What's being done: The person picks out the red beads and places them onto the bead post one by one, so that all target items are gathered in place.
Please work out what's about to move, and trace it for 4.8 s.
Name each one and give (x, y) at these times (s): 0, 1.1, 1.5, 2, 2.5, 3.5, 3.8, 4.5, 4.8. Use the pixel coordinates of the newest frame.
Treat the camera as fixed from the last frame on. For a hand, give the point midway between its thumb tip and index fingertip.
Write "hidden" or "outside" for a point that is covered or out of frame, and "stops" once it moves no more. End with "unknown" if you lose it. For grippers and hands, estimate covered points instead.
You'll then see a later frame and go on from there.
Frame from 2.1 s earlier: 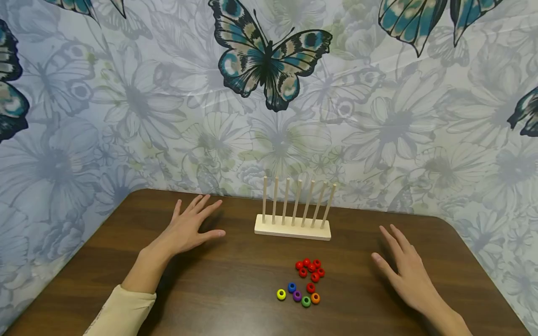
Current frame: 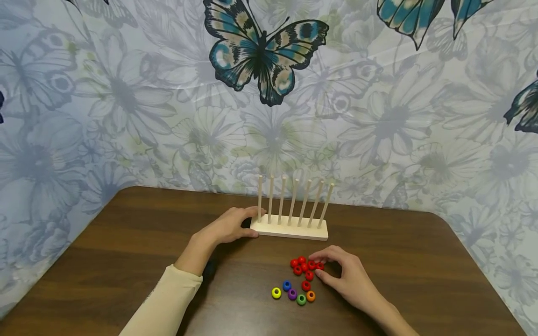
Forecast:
red bead: (319, 266) (305, 211) (293, 179) (286, 177) (278, 223) stops
red bead: (302, 260) (302, 260) (302, 260) (302, 260) (302, 260) (302, 260) (302, 260) (300, 251) (303, 247)
right hand: (305, 265) (294, 213) (285, 180) (276, 177) (280, 179) (306, 228) (293, 255) (292, 253) (293, 247)

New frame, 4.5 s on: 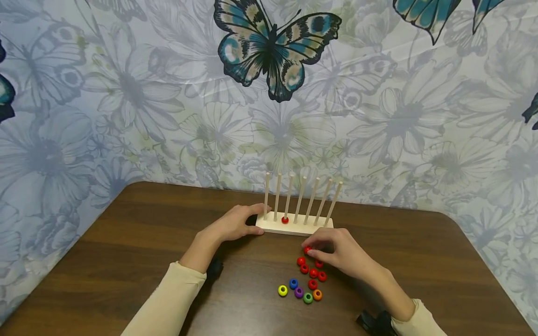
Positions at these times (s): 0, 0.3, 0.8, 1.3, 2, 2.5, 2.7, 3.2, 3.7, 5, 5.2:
red bead: (307, 249) (309, 245) (308, 231) (296, 190) (292, 174) (293, 175) (292, 177) (291, 175) (286, 216) stops
right hand: (299, 251) (300, 245) (299, 233) (288, 191) (283, 173) (282, 173) (282, 174) (283, 170) (289, 168) (313, 223) (304, 234)

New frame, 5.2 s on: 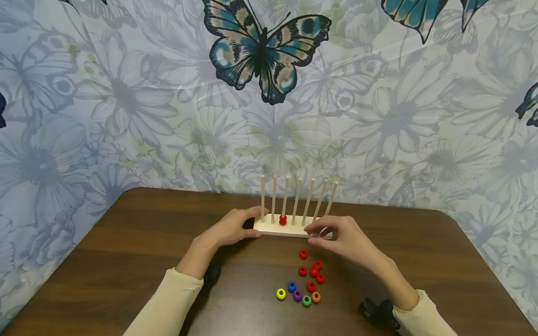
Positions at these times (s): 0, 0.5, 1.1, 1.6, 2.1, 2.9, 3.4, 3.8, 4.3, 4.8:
red bead: (303, 254) (303, 254) (311, 230) (307, 204) (292, 172) (286, 189) (283, 215) stops
right hand: (301, 236) (292, 255) (300, 233) (297, 208) (282, 173) (278, 179) (307, 181) (337, 187) (340, 207) (312, 250)

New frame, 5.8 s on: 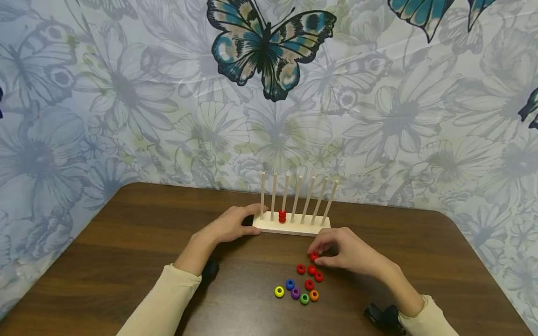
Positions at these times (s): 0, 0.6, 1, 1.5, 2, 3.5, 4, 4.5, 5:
red bead: (314, 257) (319, 228) (313, 202) (296, 166) (290, 171) (283, 209) stops
right hand: (305, 259) (310, 231) (304, 205) (288, 168) (279, 173) (343, 199) (314, 235) (302, 261) (301, 263)

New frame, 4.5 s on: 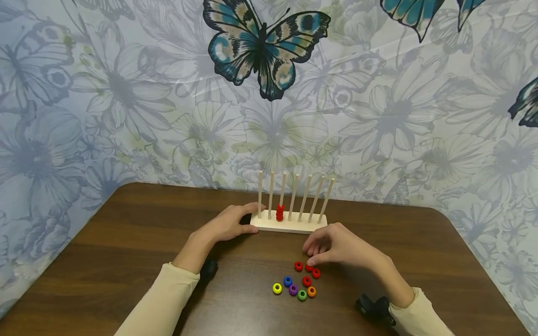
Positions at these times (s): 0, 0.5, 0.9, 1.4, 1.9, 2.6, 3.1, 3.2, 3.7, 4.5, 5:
red bead: (309, 268) (306, 259) (306, 255) (305, 236) (301, 210) (285, 169) (284, 175) (283, 177) (280, 203) stops
right hand: (299, 258) (298, 260) (298, 257) (297, 238) (292, 210) (277, 168) (275, 175) (275, 175) (295, 179) (308, 210) (288, 253)

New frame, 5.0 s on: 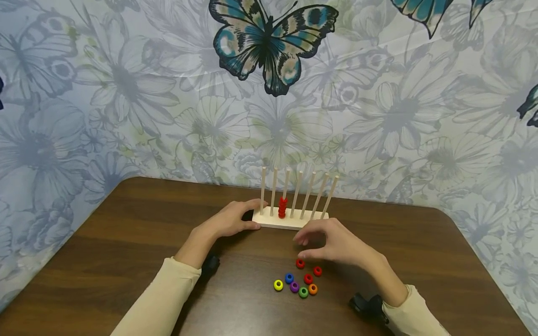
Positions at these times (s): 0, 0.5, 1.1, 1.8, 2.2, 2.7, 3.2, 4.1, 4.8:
red bead: (300, 263) (301, 263) (302, 243) (297, 180) (289, 163) (288, 170) (284, 196) stops
right hand: (290, 250) (290, 266) (292, 245) (288, 183) (280, 164) (278, 172) (287, 170) (348, 196) (325, 229)

